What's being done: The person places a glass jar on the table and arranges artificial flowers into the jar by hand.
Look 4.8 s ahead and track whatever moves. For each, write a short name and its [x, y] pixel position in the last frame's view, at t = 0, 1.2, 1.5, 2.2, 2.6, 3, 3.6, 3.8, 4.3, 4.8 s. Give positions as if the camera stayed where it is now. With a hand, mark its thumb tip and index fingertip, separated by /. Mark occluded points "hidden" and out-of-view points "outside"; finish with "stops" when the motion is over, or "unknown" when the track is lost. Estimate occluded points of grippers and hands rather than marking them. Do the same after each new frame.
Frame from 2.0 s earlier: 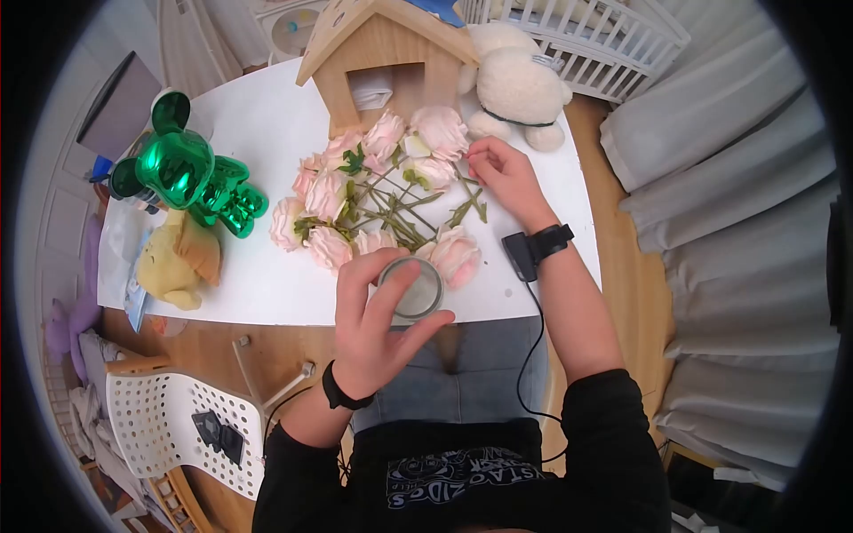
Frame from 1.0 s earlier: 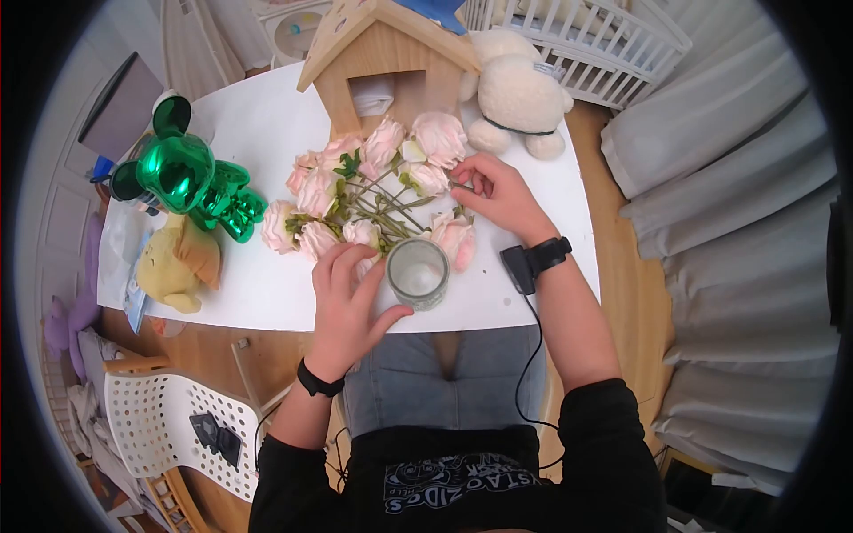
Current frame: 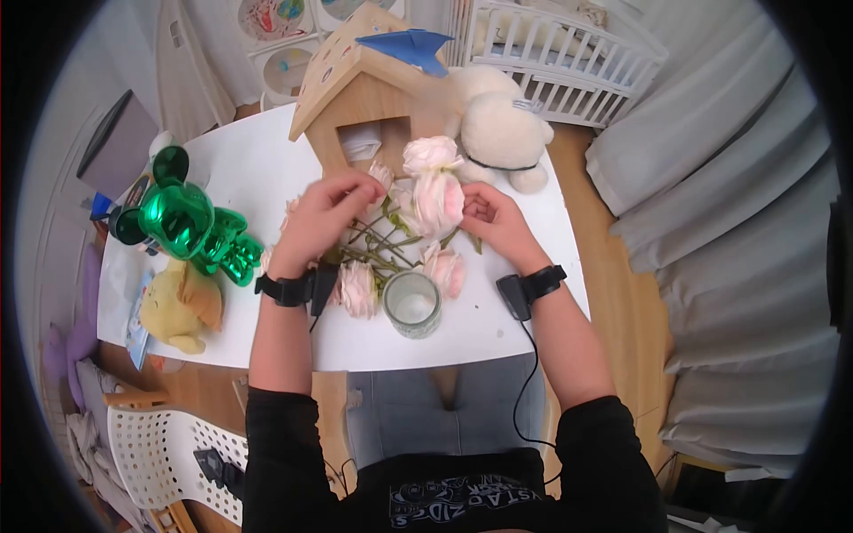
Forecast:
pink artificial rose: [437, 205] [475, 145] [513, 163] [513, 160] [511, 161] [515, 165] [510, 155] [517, 157] [484, 147] [478, 147]
pink artificial rose: [429, 157] [361, 138] [358, 142] [426, 181] stops
left hand: [369, 194]/[377, 197] [343, 195]/[355, 194] [347, 199]/[360, 200] [370, 214]/[384, 194] [369, 229]/[382, 231] [374, 223]/[379, 228] [363, 210]/[369, 217] [363, 211]/[370, 219] [375, 213]/[383, 226] [371, 222]/[380, 232]
right hand: [458, 218]/[455, 195] [464, 202]/[463, 191] [463, 200]/[464, 195] [467, 192]/[466, 193] [465, 193]/[458, 194] [469, 190]/[457, 191] [469, 190]/[458, 188] [476, 186]/[463, 190] [466, 194]/[451, 187] [462, 209]/[509, 143]

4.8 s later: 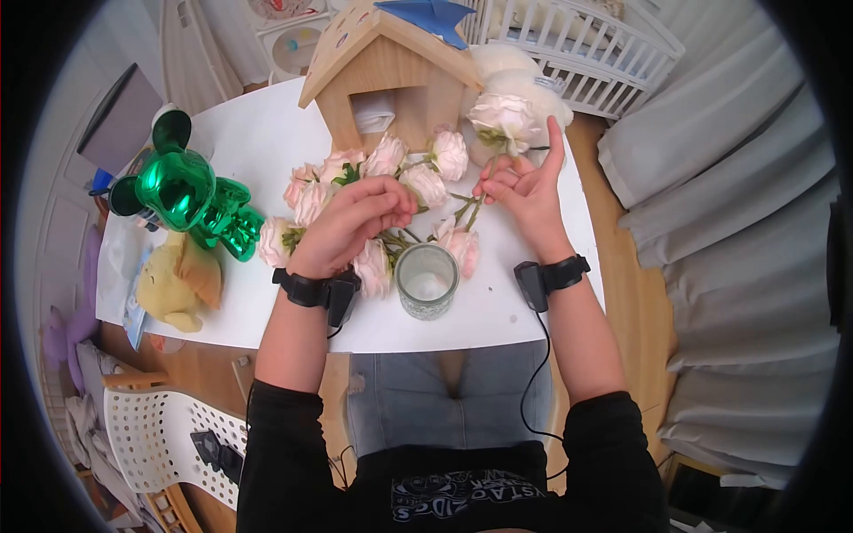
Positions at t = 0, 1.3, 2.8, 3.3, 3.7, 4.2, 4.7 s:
pink artificial rose: [505, 124] [512, 150] [549, 122] [436, 124] [409, 254] [409, 254] [422, 261]
left hand: [392, 194]/[401, 206] [391, 215]/[424, 213] [392, 252]/[420, 216] [379, 264]/[411, 224] [385, 233]/[402, 221] [394, 254]/[418, 224] [392, 302]/[423, 188]
right hand: [488, 187]/[539, 121] [536, 150]/[526, 145] [573, 144]/[563, 124] [514, 133]/[503, 69] [468, 140]/[452, 121] [464, 171]/[460, 152] [454, 178]/[448, 154]

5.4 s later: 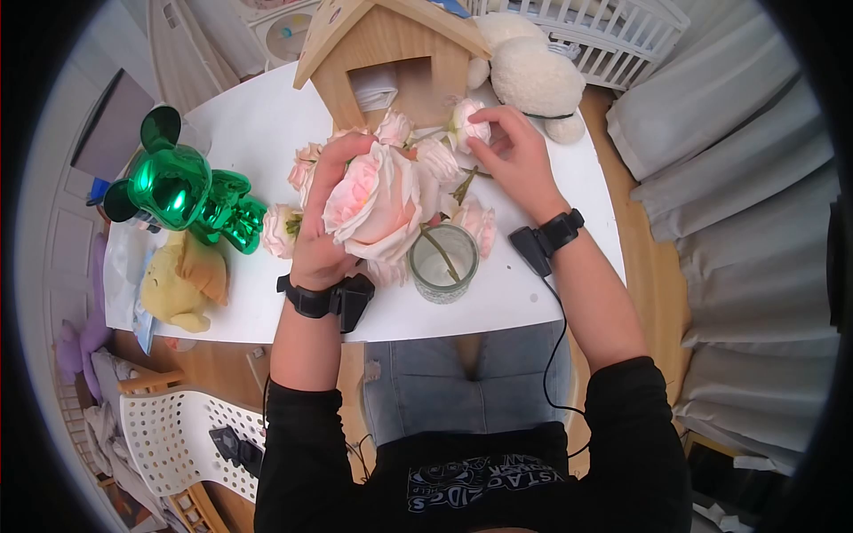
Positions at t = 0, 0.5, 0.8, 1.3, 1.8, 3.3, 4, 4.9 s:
pink artificial rose: [382, 204] [387, 213] [386, 219] [382, 213] [382, 203] [377, 190] [369, 201] [359, 202]
pink artificial rose: [468, 125] [472, 117] [499, 90] [522, 90] [537, 90] [436, 97] [457, 146] [452, 180]
left hand: [357, 233]/[356, 136] [344, 240]/[372, 155] [336, 247]/[373, 160] [363, 265]/[390, 158] [366, 251]/[380, 154] [375, 226]/[378, 138] [358, 210]/[373, 136] [359, 227]/[346, 151]
right hand: [474, 142]/[477, 122] [471, 142]/[485, 114] [498, 126]/[513, 111] [515, 110]/[545, 104] [559, 101]/[558, 98] [479, 136]/[500, 58] [460, 192]/[471, 103] [469, 206]/[434, 134]

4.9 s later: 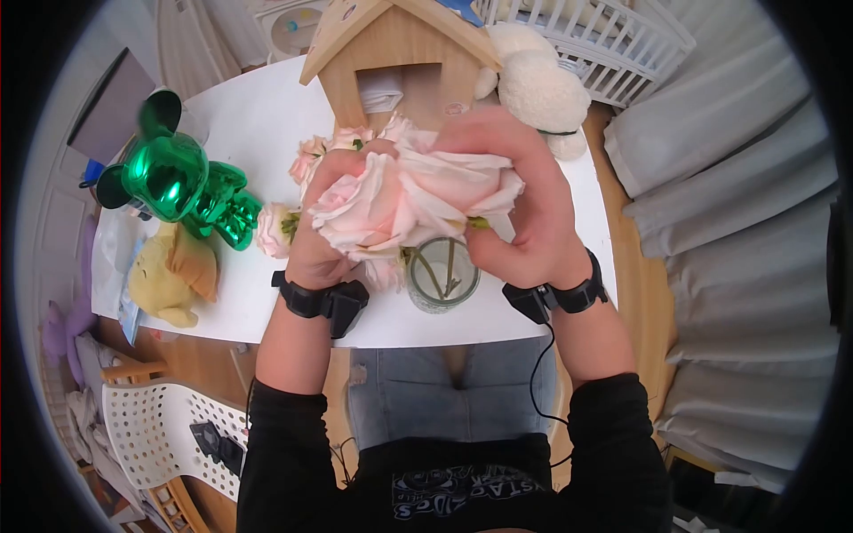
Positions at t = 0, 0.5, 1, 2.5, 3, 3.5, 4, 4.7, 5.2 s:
pink artificial rose: [363, 209] [378, 236] [403, 278] [403, 278] [361, 226] [380, 225] [368, 225] stops
pink artificial rose: [456, 192] [459, 203] [465, 202] [465, 202] [421, 162] [436, 168] [428, 170] [425, 162] [427, 162]
pink artificial rose: [384, 274] [384, 274] [384, 274] [384, 274] [384, 274] [384, 274] [484, 165] [553, 83] [573, 76]
left hand: [361, 235]/[351, 155] [353, 265]/[380, 187] [299, 173]/[384, 172] [380, 257]/[413, 217] [401, 204]/[418, 174] [372, 253]/[431, 234] [357, 260]/[422, 251] [350, 280]/[430, 231] [360, 264]/[431, 217]
right hand: [474, 221]/[448, 147] [461, 241]/[450, 164] [535, 197]/[486, 141] [475, 190]/[466, 175] [478, 193]/[474, 189] [478, 195]/[467, 185] [498, 155]/[491, 147] [484, 150]/[480, 131] [494, 149]/[483, 134]

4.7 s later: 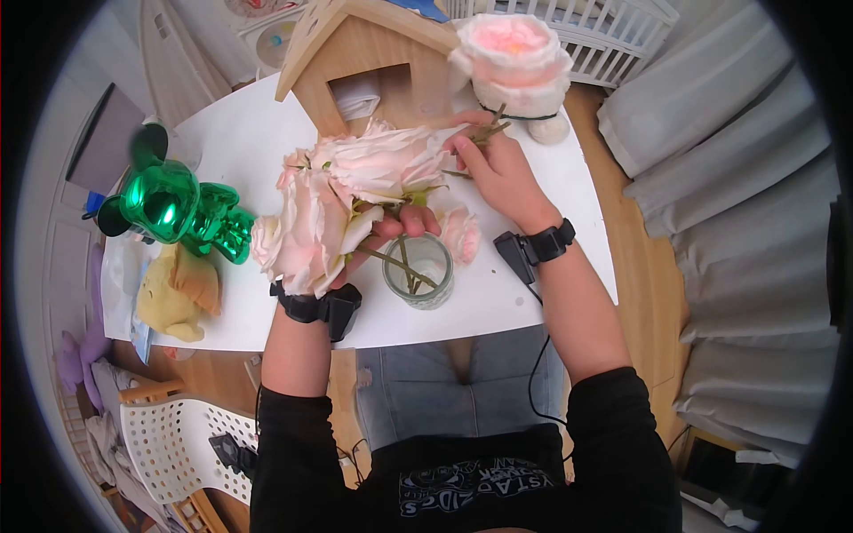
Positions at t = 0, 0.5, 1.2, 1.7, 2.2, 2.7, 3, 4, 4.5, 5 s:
pink artificial rose: [312, 233] [315, 232] [312, 227] [311, 228] [308, 226] [300, 226] [289, 231] [334, 271] [392, 303] [392, 303]
pink artificial rose: [382, 163] [385, 163] [384, 161] [389, 159] [384, 158] [373, 159] [368, 164] [373, 180] [369, 212] [369, 212]
pink artificial rose: [510, 67] [524, 56] [527, 84] [546, 70] [483, 57] [488, 96] [491, 118] [456, 197] [450, 208] [470, 214]
left hand: [322, 282]/[395, 228] [328, 266]/[398, 215] [325, 214]/[388, 178] [344, 204]/[398, 169] [345, 197]/[384, 165] [333, 205]/[367, 155] [321, 238]/[386, 191] [344, 232]/[371, 177] [369, 231]/[389, 172] [360, 235]/[385, 179]
right hand: [458, 143]/[453, 124] [466, 141]/[455, 128] [498, 113]/[482, 106] [538, 101]/[516, 102] [468, 180]/[455, 157] [436, 214]/[434, 190] [489, 167]/[512, 107] [451, 192]/[463, 176] [471, 189]/[480, 174] [434, 169]/[429, 155]

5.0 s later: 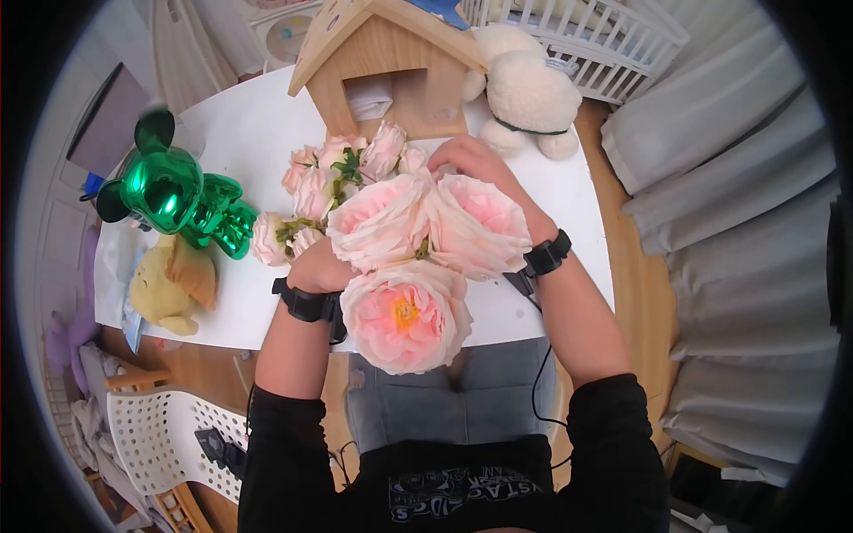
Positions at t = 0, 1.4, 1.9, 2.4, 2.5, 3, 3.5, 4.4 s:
pink artificial rose: [405, 316] [377, 279] [348, 309] [339, 293] [339, 293] [339, 296] [337, 293] [330, 287]
pink artificial rose: [381, 221] [394, 192] [362, 216] [364, 203] [361, 204] [364, 200] [363, 198] [376, 195]
pink artificial rose: [477, 225] [481, 241] [472, 247] [471, 212] [465, 209] [472, 195] [475, 193] [491, 185]
pink artificial rose: [382, 151] [413, 116] [410, 112] [411, 97] [395, 109] [526, 86] [569, 112] [471, 464]
left hand: [370, 240]/[396, 185] [376, 261]/[412, 213] [383, 228]/[422, 188] [344, 254]/[387, 215] [347, 256]/[392, 217] [360, 243]/[406, 208] [350, 225]/[398, 195] [325, 242]/[375, 212]
right hand: [444, 177]/[440, 163] [465, 178]/[471, 160] [468, 174]/[472, 157] [464, 161]/[465, 139] [464, 165]/[461, 142] [483, 155]/[490, 118] [504, 132]/[501, 120] [475, 318]/[478, 280]

